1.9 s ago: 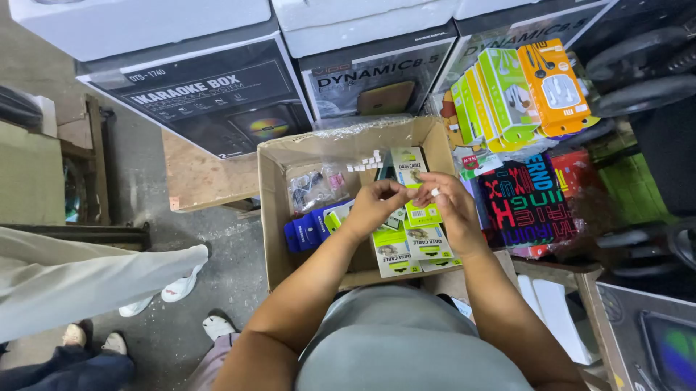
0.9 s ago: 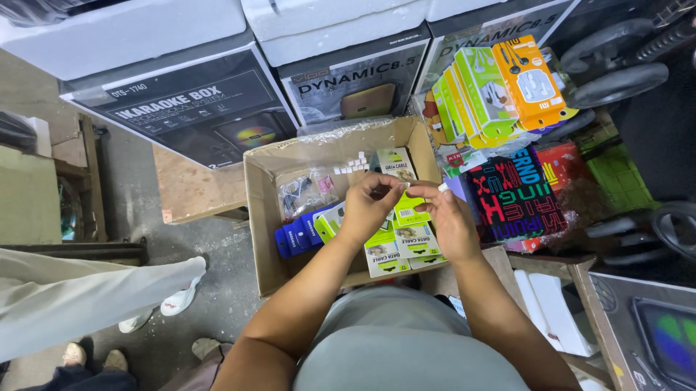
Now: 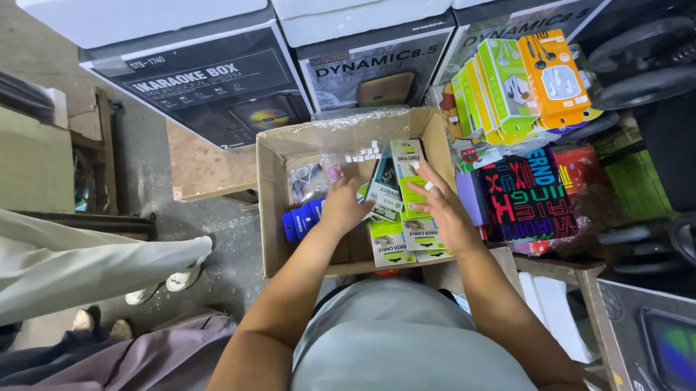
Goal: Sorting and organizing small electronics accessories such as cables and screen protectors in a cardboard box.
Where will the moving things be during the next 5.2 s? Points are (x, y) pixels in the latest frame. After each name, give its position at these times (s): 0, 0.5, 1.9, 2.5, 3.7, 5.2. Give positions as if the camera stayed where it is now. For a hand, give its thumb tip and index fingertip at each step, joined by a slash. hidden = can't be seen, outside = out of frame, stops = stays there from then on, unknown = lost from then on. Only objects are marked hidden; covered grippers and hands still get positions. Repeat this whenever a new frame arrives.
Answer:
green and white earphone box: (359, 198) (353, 198) (471, 170) (455, 176) (467, 136) (486, 142)
left hand: (373, 202)/(365, 178) (344, 226)/(336, 178) (460, 157)/(437, 92) (454, 158)/(451, 159) (460, 152)/(462, 140) (469, 158)/(439, 91)
right hand: (436, 190)/(422, 164) (446, 188)/(433, 181) (509, 156)/(542, 123) (484, 157)/(596, 178) (477, 144)/(485, 142) (468, 140)/(490, 143)

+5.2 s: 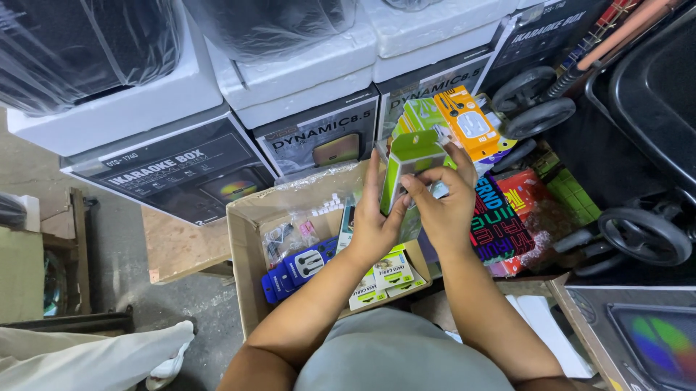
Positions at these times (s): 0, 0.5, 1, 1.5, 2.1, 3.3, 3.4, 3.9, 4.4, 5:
green and white earphone box: (411, 182) (416, 199) (415, 245) (450, 191) (504, 104) (493, 112) stops
small white price sticker: hidden hidden (456, 197) hidden hidden hidden hidden (433, 206) (400, 241) hidden
left hand: (407, 197)/(370, 151) (410, 199)/(382, 155) (433, 224)/(439, 202) (417, 166)/(391, 145) (473, 150)/(467, 116) (464, 152)/(469, 108) (459, 155)/(465, 113) (345, 241)/(341, 225) (338, 283)/(334, 255) (303, 275)/(305, 240)
right hand: (403, 183)/(421, 183) (419, 179)/(452, 150) (462, 226)/(461, 228) (498, 221)/(494, 216) (515, 146)/(517, 146) (513, 151)/(522, 145) (515, 156)/(523, 151) (436, 215)/(437, 207) (402, 250)/(400, 242) (384, 254)/(386, 242)

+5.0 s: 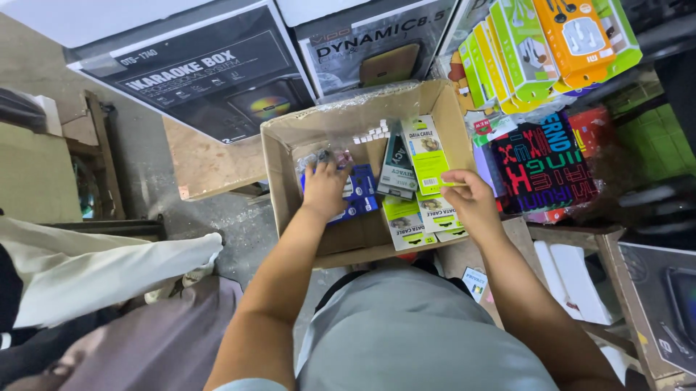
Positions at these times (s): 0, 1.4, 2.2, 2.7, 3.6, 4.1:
blue Samsung earphone box: (357, 187) (490, 135) (502, 134) (498, 130) stops
small white price sticker: hidden (526, 119) (515, 125) (509, 123) (506, 121) hidden
left hand: (343, 204)/(347, 166) (477, 164)/(463, 115) (493, 173)/(479, 126) stops
right hand: (443, 190)/(445, 177) (527, 135)/(562, 100) (514, 129)/(543, 113) (511, 124)/(539, 113) stops

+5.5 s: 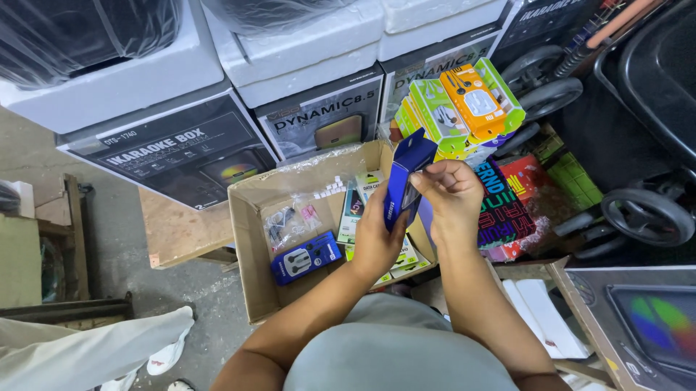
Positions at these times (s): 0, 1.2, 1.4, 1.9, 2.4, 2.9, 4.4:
blue Samsung earphone box: (407, 179) (412, 190) (416, 193) (409, 175) (413, 183) (414, 185) (413, 192)
left hand: (406, 214)/(387, 180) (406, 218)/(386, 180) (404, 213)/(390, 174) (406, 199)/(390, 173) (408, 187)/(395, 157) (410, 192)/(395, 160) (412, 205)/(398, 171)
right hand: (416, 178)/(431, 168) (442, 173)/(466, 143) (424, 187)/(454, 134) (420, 175)/(428, 170) (422, 178)/(431, 174) (413, 180)/(425, 175) (415, 186)/(427, 184)

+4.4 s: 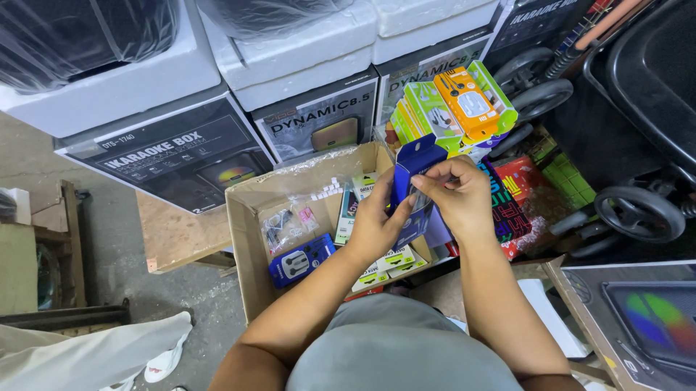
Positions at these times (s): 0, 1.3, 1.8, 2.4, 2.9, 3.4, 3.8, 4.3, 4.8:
blue Samsung earphone box: (414, 188) (447, 187) (476, 121) (462, 76) (454, 86) (424, 99) stops
blue Samsung earphone box: (301, 261) (301, 261) (301, 261) (301, 261) (301, 261) (303, 268) (328, 243) (311, 218) (282, 215)
left hand: (413, 201)/(399, 167) (424, 177)/(420, 169) (447, 180)/(442, 175) (425, 197)/(418, 189) (362, 232)/(359, 211) (309, 273)/(312, 241) (318, 266)/(322, 220) (294, 222)/(284, 207) (257, 204)/(269, 201)
right hand: (415, 183)/(427, 180) (447, 185)/(459, 175) (459, 178)/(482, 142) (444, 118)/(461, 91) (445, 125)/(458, 104) (379, 237)/(375, 224) (359, 241)/(365, 220) (336, 231)/(340, 211) (336, 191)/(335, 195)

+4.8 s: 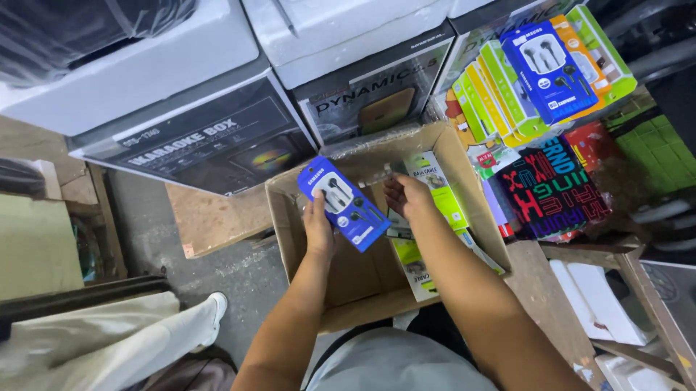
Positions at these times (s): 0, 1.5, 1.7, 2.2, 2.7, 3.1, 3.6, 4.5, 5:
blue Samsung earphone box: (344, 203) (359, 220) (380, 203) (480, 209) (557, 212) (576, 203) (599, 193) (583, 183) (580, 181)
left hand: (317, 192)/(328, 186) (359, 219)/(344, 208) (374, 198)/(366, 188) (468, 177)/(454, 141) (544, 176)/(531, 131) (561, 166)/(549, 122) (580, 162)/(566, 114) (555, 131)/(549, 122) (542, 128)/(538, 119)
right hand: (395, 172)/(393, 176) (420, 191)/(424, 195) (431, 185)/(431, 188) (507, 179)/(522, 177) (555, 167)/(574, 168) (571, 153)/(592, 150) (588, 147)/(616, 145) (587, 131)/(620, 142) (573, 136)/(616, 137)

